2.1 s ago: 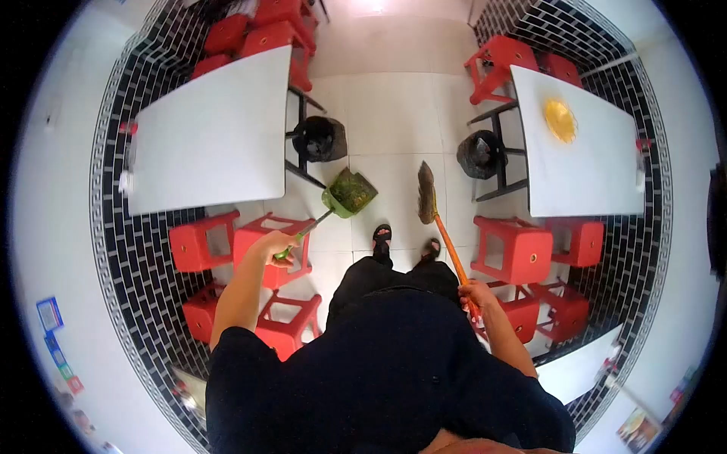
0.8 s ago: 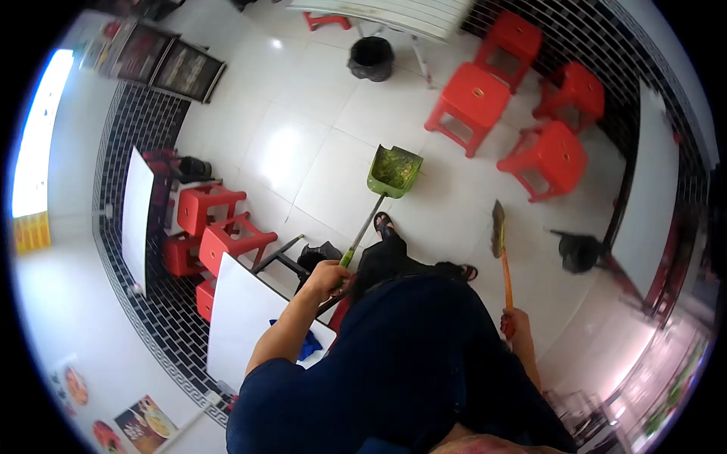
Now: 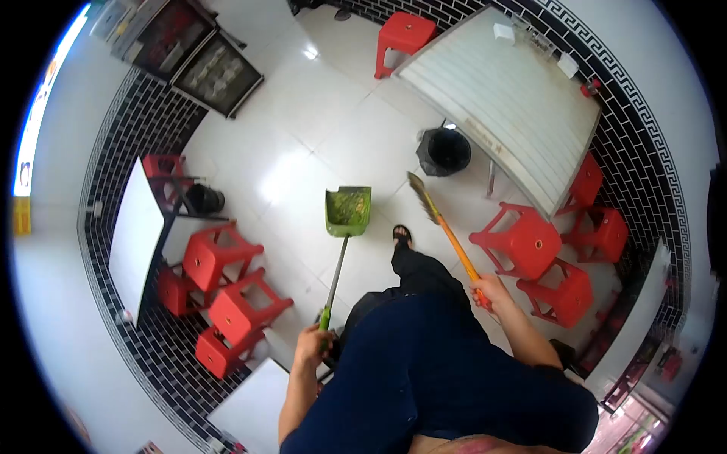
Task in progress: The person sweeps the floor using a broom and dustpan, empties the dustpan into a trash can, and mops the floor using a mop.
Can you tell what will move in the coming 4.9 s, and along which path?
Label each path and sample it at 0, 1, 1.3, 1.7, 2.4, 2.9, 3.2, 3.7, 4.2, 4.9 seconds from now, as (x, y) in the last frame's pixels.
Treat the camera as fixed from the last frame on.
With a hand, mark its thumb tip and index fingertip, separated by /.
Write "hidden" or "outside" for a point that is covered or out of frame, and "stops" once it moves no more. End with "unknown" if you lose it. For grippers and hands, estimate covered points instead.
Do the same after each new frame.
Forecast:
broom with orange handle: (445, 227) (295, 5) outside outside outside outside outside outside outside outside
green long-handled dustpan: (348, 215) (257, 16) outside outside outside outside outside outside stops
left hand: (331, 333)/(331, 326) (234, 55)/(236, 61) (232, 14)/(233, 18) outside outside outside outside outside outside outside
right hand: (473, 284)/(474, 284) (310, 14)/(312, 16) outside outside outside outside outside outside outside outside

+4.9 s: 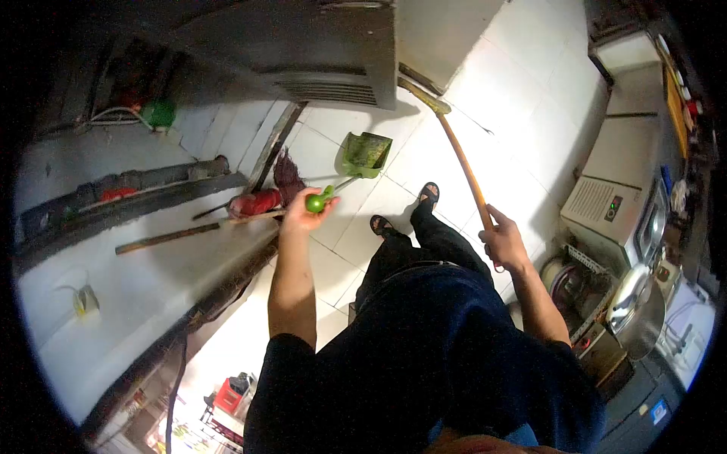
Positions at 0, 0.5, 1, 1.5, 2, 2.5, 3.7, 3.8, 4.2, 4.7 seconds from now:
broom with orange handle: (460, 155) (416, 181) (440, 205) (539, 191) (562, 194) (555, 202) (528, 195) (528, 196) (529, 184) (537, 182)
green long-handled dustpan: (365, 157) (360, 162) (376, 185) (396, 151) (320, 40) (338, 42) (320, 32) (320, 40) (323, 38) (396, 105)
gray door with vent: (295, 48) (295, 48) (295, 99) (150, 191) stops
left hand: (318, 188)/(329, 192) (345, 227)/(347, 229) (376, 269)/(381, 272) (433, 279)/(438, 274) (434, 210)/(428, 205) (407, 191)/(396, 189) (378, 218)/(364, 212) (376, 216)/(362, 210) (378, 263)/(360, 247) (409, 263)/(399, 251)
right hand: (484, 236)/(488, 208) (489, 267)/(484, 234) (504, 264)/(500, 235) (557, 236)/(556, 228) (567, 236)/(567, 236) (563, 246)/(564, 244) (558, 236)/(560, 228) (558, 236)/(560, 228) (560, 228)/(555, 223) (566, 203)/(557, 190)

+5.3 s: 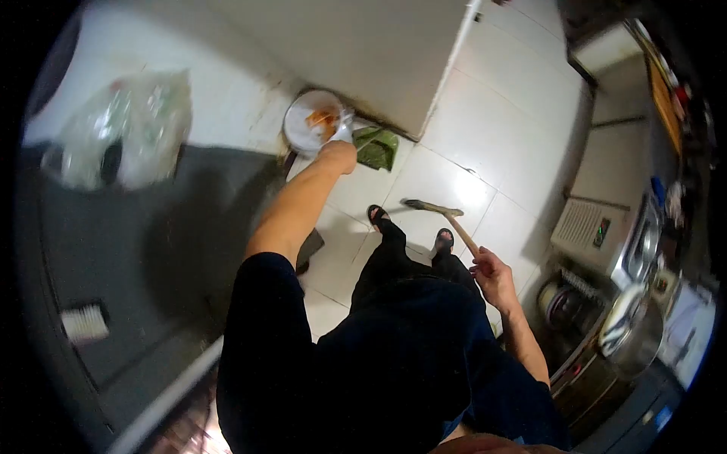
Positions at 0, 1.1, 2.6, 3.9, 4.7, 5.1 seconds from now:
broom with orange handle: (457, 226) (433, 179) (391, 141) stops
green long-handled dustpan: (374, 148) (398, 147) stops
left hand: (340, 165)/(340, 164) (382, 108)/(366, 98) (388, 336)/(392, 335) (359, 351)/(362, 350) (366, 352)/(367, 350) (370, 351)/(373, 349)
right hand: (477, 270)/(477, 254) (457, 194)/(459, 185) (407, 244)/(409, 240) (426, 314)/(426, 309) (443, 323)/(448, 319) (447, 334)/(454, 332)

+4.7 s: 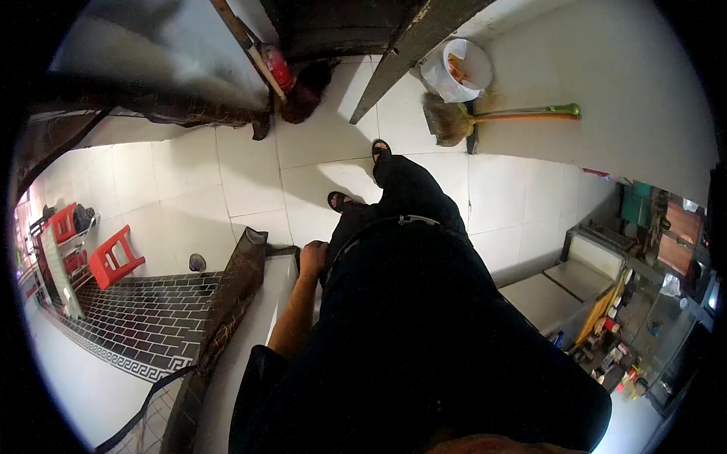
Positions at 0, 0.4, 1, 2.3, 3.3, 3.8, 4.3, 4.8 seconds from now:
gray door with vent: (415, 43) (415, 43) (415, 43) (415, 43) (415, 43) (415, 43) outside (634, 8)
black smartphone: hidden hidden (492, 202) (293, 206) (298, 205) outside outside hidden
left hand: (328, 247)/(324, 246) (327, 249)/(324, 250) (387, 180)/(387, 177) (252, 218)/(318, 186) (256, 223)/(326, 190) outside/(157, 402) unknown
right hand: (471, 266)/(469, 267) (480, 277)/(478, 280) (532, 202)/(542, 216) (325, 239)/(297, 185) (336, 151)/(316, 180) (338, 196)/(334, 192) (363, 111)/(367, 72) (415, 110)/(411, 76)

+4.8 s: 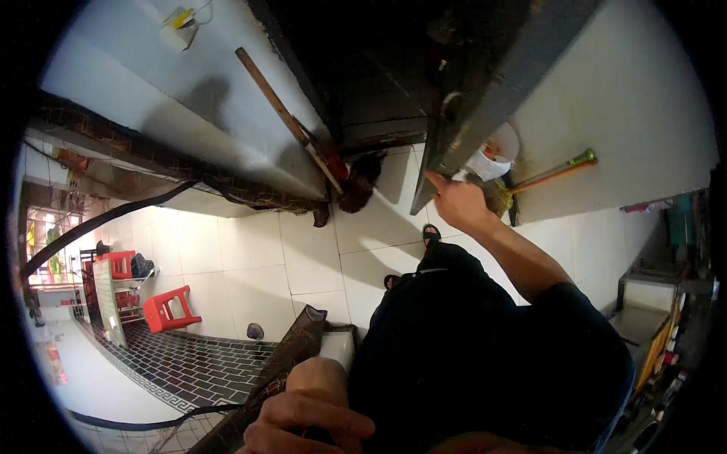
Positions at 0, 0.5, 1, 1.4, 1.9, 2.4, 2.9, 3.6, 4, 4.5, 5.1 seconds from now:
red string mop with wooden handle: (318, 159) (318, 159) (318, 159) (318, 159) (310, 146) (345, 177) (346, 179) (232, 232) (212, 228) (199, 233) (144, 228)
gray door with vent: (500, 91) (492, 89) (492, 90) (169, 165) (169, 165) (169, 165) hidden hidden hidden hidden hidden
black smartphone: (316, 435) (260, 410) (216, 412) (162, 369) (118, 321) (114, 313) (131, 347) (103, 344) (75, 302) (71, 286) (58, 267)
left hand: outside outside outside (141, 435)/(117, 388) (91, 353)/(96, 323) (88, 348)/(95, 312) (120, 373)/(105, 358) (93, 360)/(85, 348) (65, 312)/(60, 303) (65, 289)/(62, 285) (52, 273)/(49, 267)
right hand: (438, 196)/(432, 170) (511, 212)/(510, 180) (547, 199)/(550, 177) (396, 178)/(395, 172) (268, 101)/(268, 99) (335, 150)/(335, 147) (321, 179)/(322, 170) (195, 254)/(199, 244) (184, 238)/(189, 234) (163, 244)/(167, 241) (119, 240)/(120, 240)

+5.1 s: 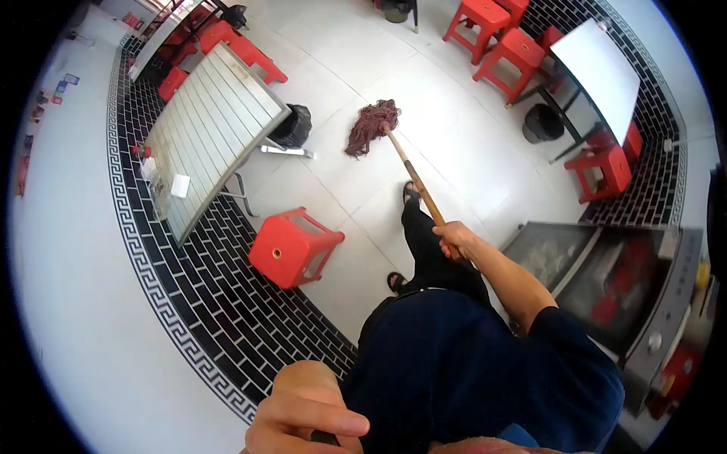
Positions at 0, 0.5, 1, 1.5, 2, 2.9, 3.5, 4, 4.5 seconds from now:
red string mop with wooden handle: (407, 162) outside outside outside outside outside outside outside outside
black smartphone: (324, 437) outside outside outside outside outside outside outside outside
right hand: (435, 229)/(440, 239) (367, 64)/(372, 70) (320, 0)/(325, 5) outside outside outside outside outside outside

